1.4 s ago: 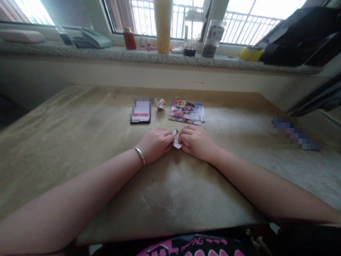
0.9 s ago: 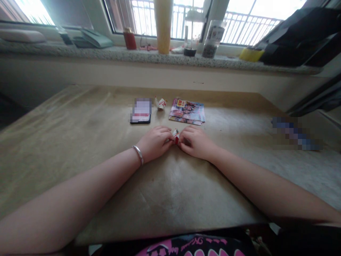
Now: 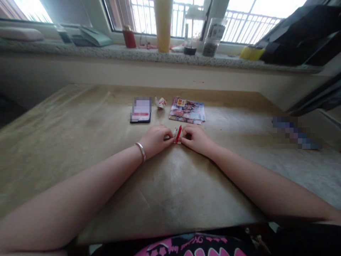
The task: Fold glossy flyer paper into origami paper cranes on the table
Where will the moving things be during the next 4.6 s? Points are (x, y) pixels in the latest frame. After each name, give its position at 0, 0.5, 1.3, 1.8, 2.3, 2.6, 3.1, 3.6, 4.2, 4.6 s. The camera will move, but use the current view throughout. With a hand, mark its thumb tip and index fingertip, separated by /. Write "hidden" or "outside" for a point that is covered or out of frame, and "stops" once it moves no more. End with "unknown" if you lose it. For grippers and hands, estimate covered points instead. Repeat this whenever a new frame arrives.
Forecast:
left hand: (174, 140)/(171, 141) (171, 143)/(175, 140) (174, 142)/(179, 143) (176, 142)/(177, 143) (176, 142)/(177, 143) (175, 142)/(177, 142) (176, 142)/(177, 142) (174, 145)/(175, 146) (169, 147)/(178, 146) (167, 144)/(177, 147)
right hand: (180, 138)/(184, 141) (181, 137)/(184, 140) (180, 136)/(180, 133) (180, 138)/(179, 135) (180, 137)/(175, 132) (180, 139)/(177, 136) (178, 140)/(176, 139) (180, 142)/(178, 145) stops

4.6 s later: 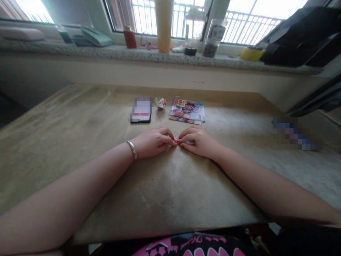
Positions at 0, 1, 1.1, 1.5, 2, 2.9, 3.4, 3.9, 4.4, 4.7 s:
left hand: (167, 144)/(177, 147) (172, 139)/(172, 141) (172, 139)/(172, 141) (172, 140)/(172, 141) (171, 142)/(173, 141) (171, 142)/(169, 144) (171, 142)/(170, 142) (167, 140)/(169, 141) (168, 138)/(167, 140) (167, 140)/(166, 140)
right hand: (181, 145)/(178, 145) (181, 141)/(182, 143) (181, 140)/(182, 142) (179, 142)/(179, 140) (179, 144)/(180, 143) (179, 143)/(182, 146) (179, 143)/(183, 144) stops

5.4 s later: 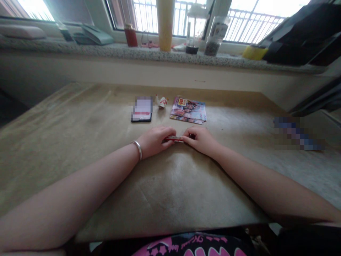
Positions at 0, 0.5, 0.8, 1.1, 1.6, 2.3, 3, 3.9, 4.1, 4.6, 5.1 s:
left hand: (172, 142)/(173, 139) (173, 139)/(173, 139) (173, 140)/(172, 142) (172, 141)/(172, 143) (171, 144)/(173, 143) (172, 139)/(175, 137) (179, 141)/(176, 138) (175, 134)/(173, 141) (174, 133)/(173, 141) (178, 141)/(183, 128) (179, 141)/(176, 138)
right hand: (181, 139)/(185, 142) (181, 142)/(182, 142) (180, 142)/(181, 144) (180, 145)/(181, 146) (180, 146)/(181, 144) (180, 143)/(182, 143) (180, 139)/(182, 143) (178, 144)/(182, 147) (178, 143)/(182, 147) (180, 137)/(183, 144) (180, 137)/(179, 139)

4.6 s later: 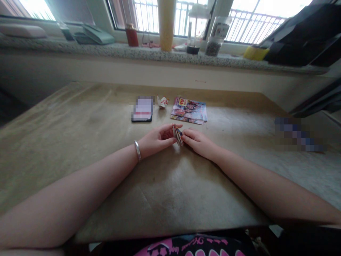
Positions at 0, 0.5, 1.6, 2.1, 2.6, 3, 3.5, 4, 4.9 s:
left hand: (178, 141)/(184, 128) (180, 141)/(176, 138) (178, 139)/(173, 135) (179, 137)/(177, 137) (178, 137)/(180, 136) (179, 137)/(180, 136) (179, 137)/(180, 138) (179, 136)/(176, 138) (175, 135)/(175, 135)
right hand: (181, 137)/(183, 144) (181, 138)/(179, 140) (186, 138)/(185, 138) (185, 136)/(184, 138) (184, 137)/(186, 141) (183, 137)/(186, 140) (183, 137)/(186, 137) stops

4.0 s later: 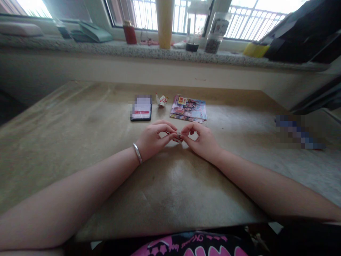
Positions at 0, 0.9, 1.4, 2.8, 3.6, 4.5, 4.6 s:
left hand: (178, 135)/(175, 136) (174, 133)/(173, 134) (174, 128)/(174, 131) (181, 142)/(175, 137) stops

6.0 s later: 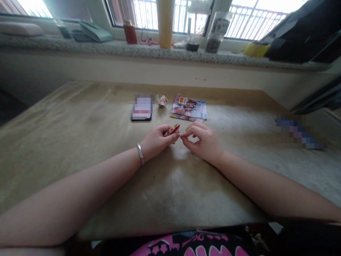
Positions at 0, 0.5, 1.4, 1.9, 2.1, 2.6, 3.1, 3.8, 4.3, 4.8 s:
left hand: (181, 136)/(176, 138) (182, 136)/(176, 138) (180, 137)/(176, 138) (181, 133)/(181, 131) (182, 134)/(180, 127) (182, 135)/(179, 132) (180, 136)/(174, 136) (178, 134)/(174, 131) (172, 129)/(172, 128) (174, 128)/(170, 124)
right hand: (184, 137)/(185, 140) (182, 138)/(184, 141) (179, 140)/(181, 141) (183, 134)/(185, 136) (186, 130)/(187, 131) (179, 134)/(182, 137) (179, 139)/(183, 140) (177, 138)/(179, 135) (174, 126)/(179, 128) (181, 123)/(185, 127)

